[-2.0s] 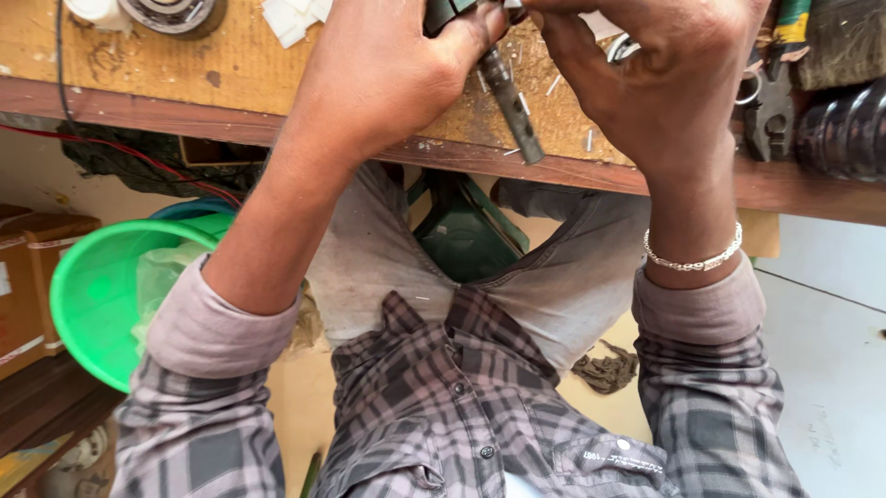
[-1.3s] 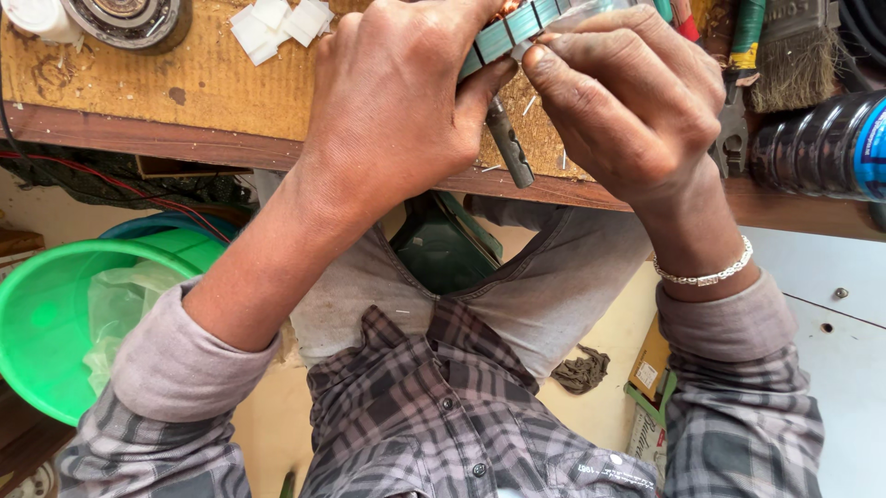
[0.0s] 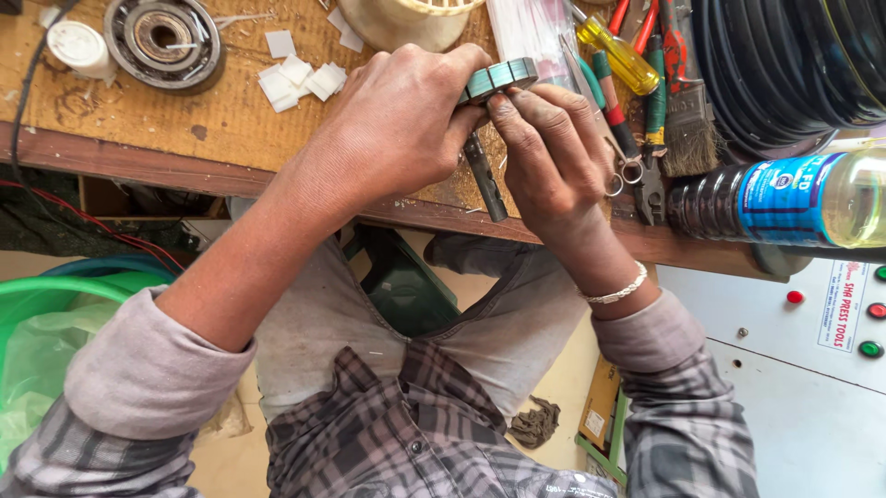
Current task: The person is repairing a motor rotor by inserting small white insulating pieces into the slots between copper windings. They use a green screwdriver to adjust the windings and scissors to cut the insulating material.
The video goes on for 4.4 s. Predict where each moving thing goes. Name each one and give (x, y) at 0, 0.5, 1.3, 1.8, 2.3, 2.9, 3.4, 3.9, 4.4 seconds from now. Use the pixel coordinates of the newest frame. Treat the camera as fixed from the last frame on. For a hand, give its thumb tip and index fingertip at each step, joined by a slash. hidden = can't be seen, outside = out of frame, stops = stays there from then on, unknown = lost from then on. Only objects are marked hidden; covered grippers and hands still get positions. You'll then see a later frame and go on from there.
motor rotor with copper windings: (490, 80) (478, 168) hidden hidden hidden (469, 154) (464, 151) (465, 147) (474, 162)
left hand: (479, 112)/(472, 78) (436, 196)/(483, 142) unknown
right hand: (513, 113)/(497, 94) (470, 193)/(511, 149) unknown

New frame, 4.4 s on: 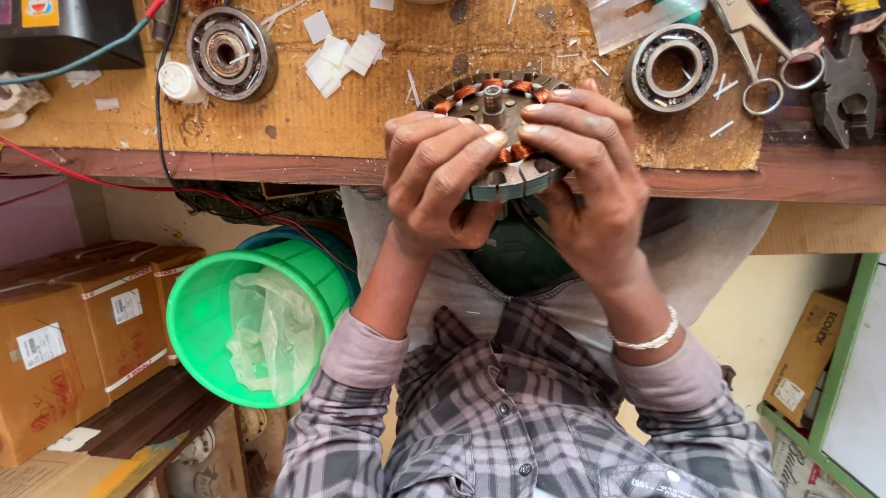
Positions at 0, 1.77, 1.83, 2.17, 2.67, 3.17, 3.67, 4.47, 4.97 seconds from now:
motor rotor with copper windings: (498, 131) (507, 117) (497, 117) (507, 122) (513, 129) (513, 126) (510, 127) (519, 126) (553, 92)
green-handled screwdriver: hidden hidden hidden (745, 147) (708, 177) (705, 177) (658, 200) (660, 191) (780, 137)
left hand: (507, 174)/(494, 140) (487, 174)/(489, 143) (491, 177)/(489, 144) (506, 187)/(512, 129) (516, 191)/(518, 137) (527, 186)/(519, 132) (526, 184)/(522, 129) (517, 179)/(543, 131) (519, 112)/(537, 60)
right hand: (525, 154)/(534, 123) outside outside (699, 169)/(763, 115) (689, 206)/(712, 151) (684, 204)/(708, 160) (608, 205)/(650, 180) (623, 196)/(659, 146) (793, 154)/(813, 99)

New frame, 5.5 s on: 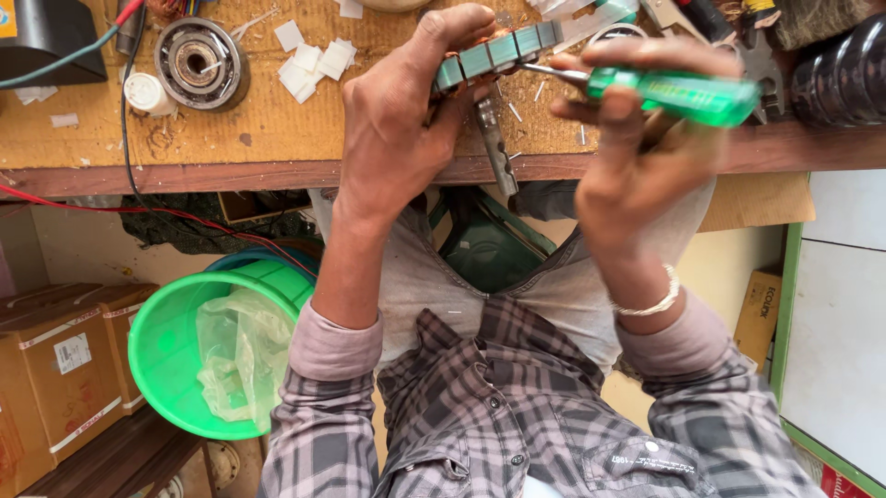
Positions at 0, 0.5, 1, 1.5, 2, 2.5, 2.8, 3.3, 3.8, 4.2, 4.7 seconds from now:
motor rotor with copper windings: (493, 55) (499, 45) (504, 50) (487, 47) (473, 49) (485, 88) (485, 82) (485, 100) (484, 118) (509, 91) (485, 160)
green-handled screwdriver: (640, 89) (659, 58) (653, 21) (613, 65) (586, 26) hidden hidden hidden hidden hidden hidden
left hand: (484, 83)/(473, 30) (496, 75)/(502, 25) (497, 76)/(507, 19) (499, 64)/(491, 18) (496, 64)/(489, 13) (460, 100)/(489, 65) (475, 139)/(487, 82) (472, 138)/(460, 82) (445, 149)/(470, 94) (508, 172)/(494, 62) (362, 155)/(300, 101)
right hand: (620, 98)/(647, 50) (652, 75)/(663, 35) (621, 49)/(646, 4) (574, 54)/(611, 26) (559, 57)/(583, 19) (639, 15)/outside (589, 94)/(611, 48) (522, 137)/(530, 95) (519, 139)/(498, 80) (537, 123)/(538, 46) (703, 144)/(697, 136)

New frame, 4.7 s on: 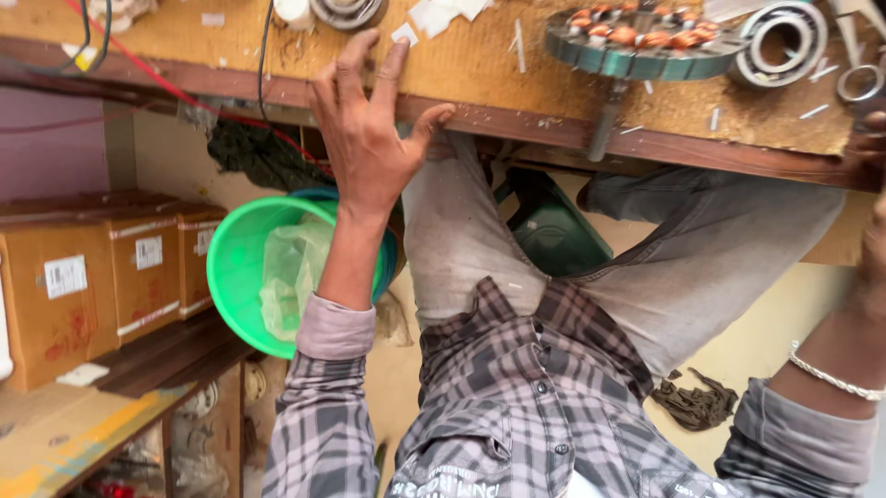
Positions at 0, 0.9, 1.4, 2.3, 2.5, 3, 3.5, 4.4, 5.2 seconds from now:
steel scissors: (856, 35) outside (626, 245) (624, 252) (625, 231) (578, 246) (573, 245) (570, 251) hidden
small white insulating piece: (404, 35) (511, 198) (606, 206) (563, 177) (558, 193) (565, 197) (564, 198) (555, 203) (543, 213)
left hand: (454, 105)/(400, 39) (501, 198)/(506, 187) (596, 201)/(600, 193) (560, 177)/(559, 172) (551, 197)/(548, 182) (554, 195)/(558, 185) (556, 189)/(560, 192) (551, 191)/(551, 196) (527, 224)/(528, 220)
right hand: (851, 143)/(845, 132) outside (593, 334)/(579, 272) (587, 329)/(577, 279) (575, 320)/(572, 258) (567, 337)/(550, 279) (560, 332)/(549, 279) (561, 335)/(557, 303) (635, 233)/(625, 207)

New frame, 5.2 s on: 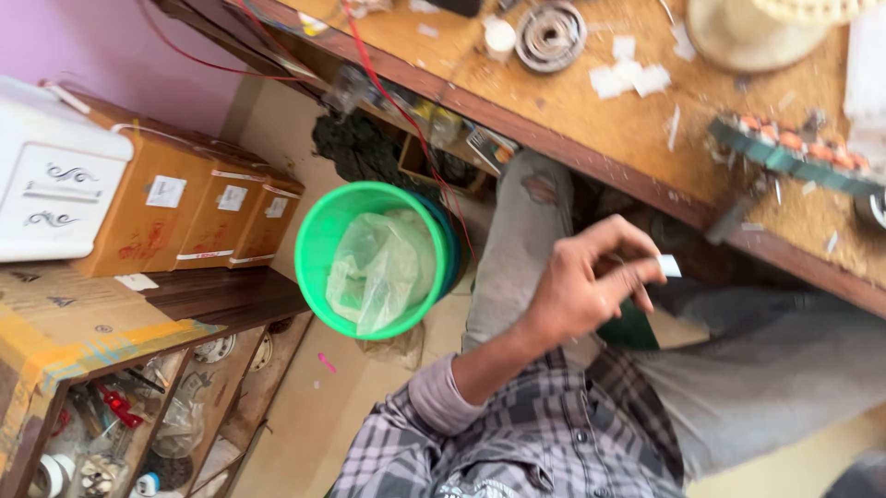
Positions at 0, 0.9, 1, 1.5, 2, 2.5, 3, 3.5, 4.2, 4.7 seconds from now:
small white insulating piece: (667, 266) (671, 302) (668, 294) (626, 321) (654, 306) (699, 330) (678, 314) (676, 328) (642, 340) (645, 322)
left hand: (648, 270)/(648, 267) (652, 303)/(656, 302) (644, 298)/(646, 295) (619, 322)/(622, 321) (651, 308)/(647, 303) (701, 332)/(709, 321) (688, 323)/(683, 313) (671, 332)/(677, 326) (634, 340)/(635, 335) (641, 319)/(648, 309)
right hand: (748, 314)/(745, 288) (674, 304)/(690, 302) (673, 303)/(686, 298) (637, 322)/(643, 321) (658, 309)/(666, 299) (689, 333)/(700, 315) (674, 316)/(683, 305) (672, 327)/(683, 322) (654, 341)/(666, 336) (654, 321)/(656, 318)

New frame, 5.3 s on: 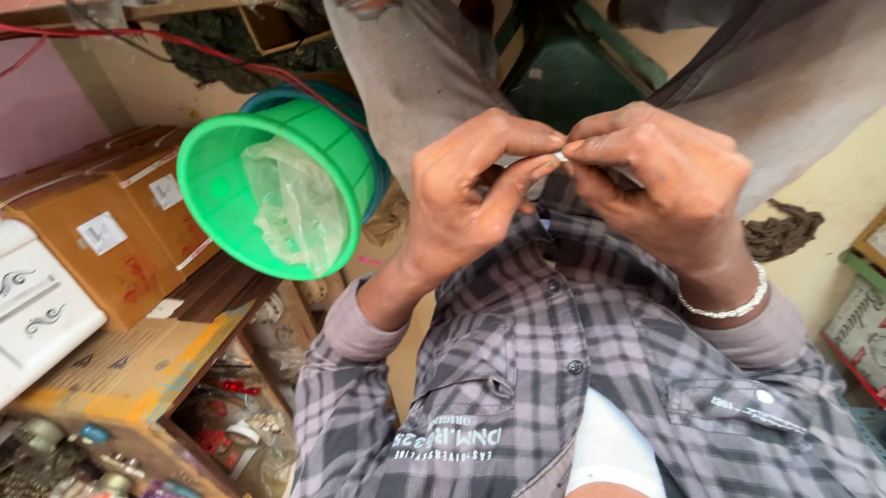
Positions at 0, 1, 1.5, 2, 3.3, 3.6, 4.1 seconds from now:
small white insulating piece: (559, 156) (559, 157) (600, 154) outside outside outside outside
left hand: (547, 155)/(549, 142) (567, 172)/(559, 143) (575, 167)/(589, 148) unknown
right hand: (558, 150)/(588, 146) (575, 156)/(593, 145) (602, 155)/(600, 151) outside outside outside outside

